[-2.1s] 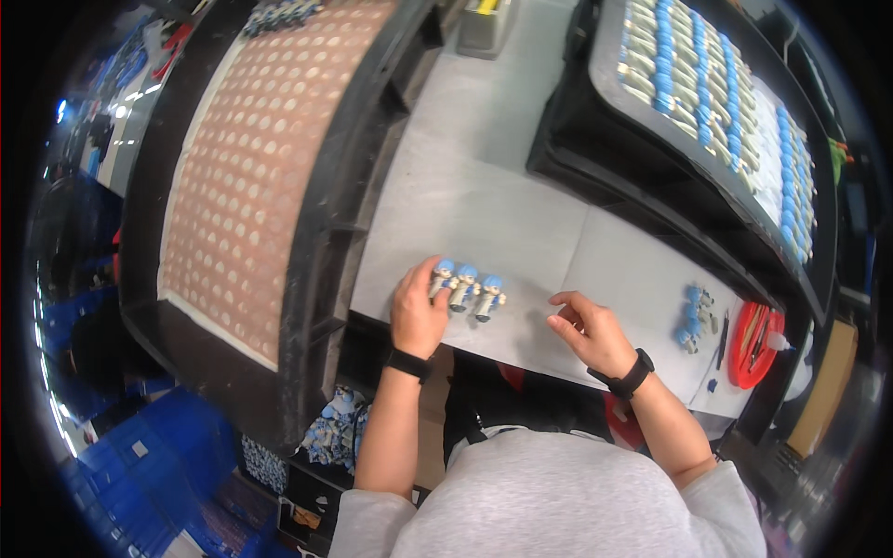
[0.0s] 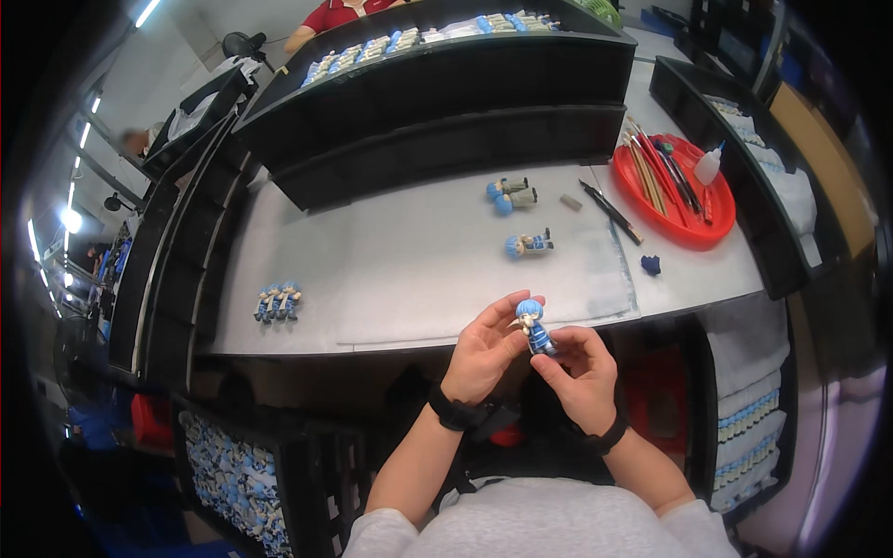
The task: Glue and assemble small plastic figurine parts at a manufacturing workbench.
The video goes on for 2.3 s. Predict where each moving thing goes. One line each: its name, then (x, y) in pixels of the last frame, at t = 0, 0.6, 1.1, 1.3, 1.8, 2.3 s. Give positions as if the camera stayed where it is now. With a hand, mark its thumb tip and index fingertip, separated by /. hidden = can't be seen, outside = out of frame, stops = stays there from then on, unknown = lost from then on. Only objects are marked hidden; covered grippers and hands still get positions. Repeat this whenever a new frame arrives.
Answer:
blue-haired figurine in blue outfit and white cape: (533, 328) (545, 301) (543, 296) (544, 297) (534, 304) (689, 338)
left hand: (525, 333)/(525, 292) (534, 315)/(535, 277) (526, 310)/(528, 279) (520, 304)/(527, 280) (518, 300)/(525, 282) (583, 342)/(587, 315)
right hand: (538, 361)/(552, 336) (546, 339)/(559, 316) (557, 324)/(558, 307) (557, 323)/(559, 305) (557, 336)/(558, 311) (674, 364)/(676, 343)

